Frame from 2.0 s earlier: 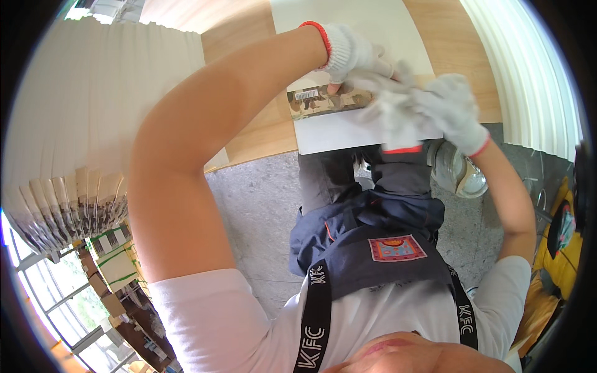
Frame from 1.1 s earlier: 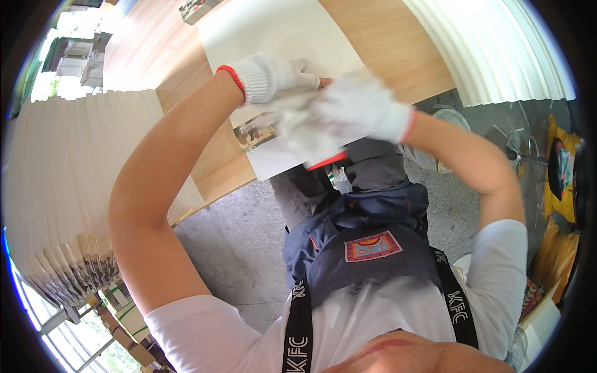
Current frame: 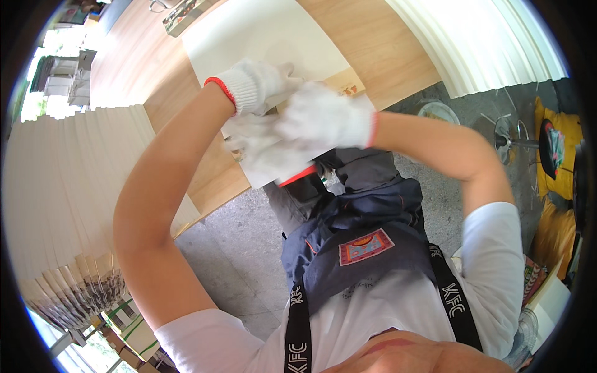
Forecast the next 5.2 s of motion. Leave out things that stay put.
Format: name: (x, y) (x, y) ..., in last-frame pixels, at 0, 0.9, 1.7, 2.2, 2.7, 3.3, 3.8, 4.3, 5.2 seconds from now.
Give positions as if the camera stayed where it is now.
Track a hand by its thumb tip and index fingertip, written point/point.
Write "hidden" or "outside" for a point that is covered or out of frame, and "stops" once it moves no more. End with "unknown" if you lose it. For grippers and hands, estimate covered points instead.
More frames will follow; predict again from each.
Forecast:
white work glove with red cuff: (269, 149) (391, 45) stops
cream folded sheet with printed flap: (261, 47) (268, 53) (270, 54) (262, 47) (187, 79) hidden hidden hidden hidden
left hand: (266, 102)/(305, 84) (293, 129)/(305, 105) (237, 125)/(240, 118) (223, 116)/(228, 110) (154, 136)/(151, 126) unknown
right hand: (300, 137)/(297, 128) (347, 91)/(329, 80) (348, 92)/(337, 79) (338, 38)/(331, 14) (279, 33)/(267, 31) unknown

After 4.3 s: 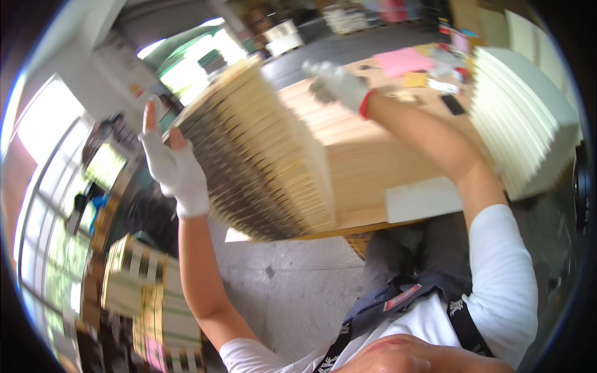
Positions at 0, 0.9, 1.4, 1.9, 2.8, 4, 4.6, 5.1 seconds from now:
cream folded sheet with printed flap: (534, 79) (563, 104) (561, 97) (548, 72) (422, 154) (417, 156) stops
left hand: (172, 128)/(152, 107) (520, 119)/(531, 110) (528, 76)/(529, 83) (512, 54)/(518, 58) (375, 176)/(376, 173) (384, 218)/(375, 198) (381, 190)/(368, 183) (381, 218)/(373, 201)
right hand: (299, 74)/(303, 86) (468, 199)/(460, 204) (475, 207)/(466, 212) (477, 211)/(468, 216) (447, 162)/(447, 164) (449, 205)/(461, 178) stops

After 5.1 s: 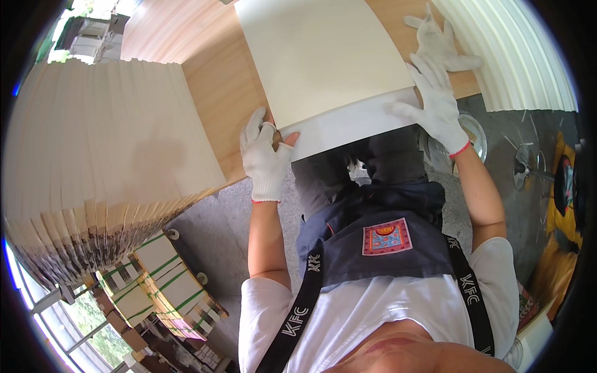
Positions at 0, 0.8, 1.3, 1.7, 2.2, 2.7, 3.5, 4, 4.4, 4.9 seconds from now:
white work glove with red cuff: (437, 44) (437, 44) (437, 44) (437, 44) (437, 44) (437, 44) (437, 44) (437, 44) (437, 44) (419, 41)
cream folded sheet with printed flap: (322, 54) (321, 55) (321, 53) (323, 47) (322, 44) (322, 39) (317, 39) (315, 40) (324, 24) (307, 26)
left hand: (291, 136)/(272, 117) (291, 138)/(272, 122) (293, 136)/(273, 123) (287, 134)/(269, 116) (301, 137)/(291, 109) (319, 142)/(312, 104) (296, 105)/(284, 102) (294, 108)/(285, 96) (301, 100)/(336, 78) (308, 99)/(334, 76)
right hand: (394, 104)/(409, 63) (395, 104)/(410, 64) (395, 104)/(410, 63) (392, 103)/(408, 61) (391, 103)/(407, 60) (391, 94)/(395, 68) (373, 78)/(381, 75) (370, 77)/(377, 72) (369, 75)/(377, 69) (435, 45)/(428, 27)

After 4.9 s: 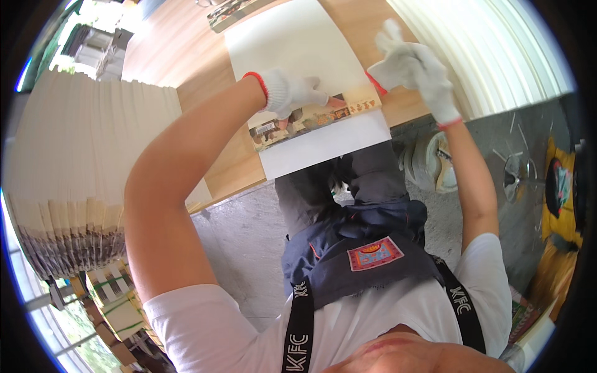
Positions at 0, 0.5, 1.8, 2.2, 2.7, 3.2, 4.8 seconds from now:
white work glove with red cuff: (392, 63) (305, 144) (297, 151) (348, 134) (414, 69) stops
cream folded sheet with printed flap: (291, 54) (321, 58) (315, 52) (302, 55) (291, 59) (300, 60) hidden
left hand: (290, 122)/(315, 101) (333, 112)/(331, 88) (336, 107)/(329, 83) (298, 115)/(326, 99) (321, 111)/(328, 96) (270, 135)/(275, 130) unknown
right hand: (407, 65)/(401, 49) (312, 134)/(302, 129) (308, 140)/(296, 134) (354, 122)/(341, 115) (370, 102)/(357, 82) (388, 99)/(359, 94) unknown

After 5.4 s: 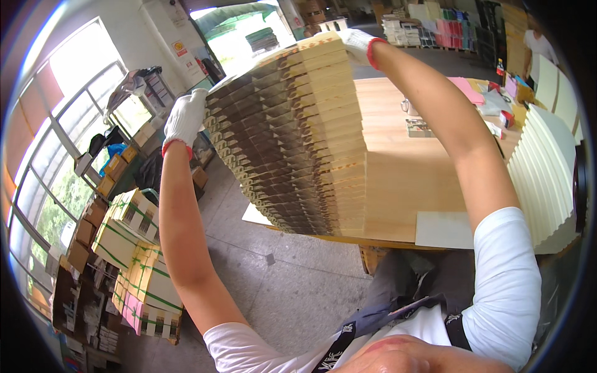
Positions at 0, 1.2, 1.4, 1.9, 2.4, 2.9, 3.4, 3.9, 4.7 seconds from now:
cream folded sheet with printed flap: (558, 131) hidden hidden hidden (534, 145) (461, 188) stops
left hand: (201, 87)/(197, 96) (562, 163)/(563, 178) (561, 154)/(563, 166) (567, 147)/(565, 150) (489, 124)/(494, 128) (413, 194)/(414, 188) (410, 220)/(402, 205) (413, 240)/(409, 216) (412, 238)/(406, 215)
right hand: (322, 37)/(333, 48) (496, 239)/(486, 243) (498, 245)/(488, 248) (500, 253)/(490, 255) (514, 229)/(503, 229) (481, 198)/(481, 207) (482, 218)/(492, 212) (473, 240)/(489, 220) (472, 240)/(489, 219)

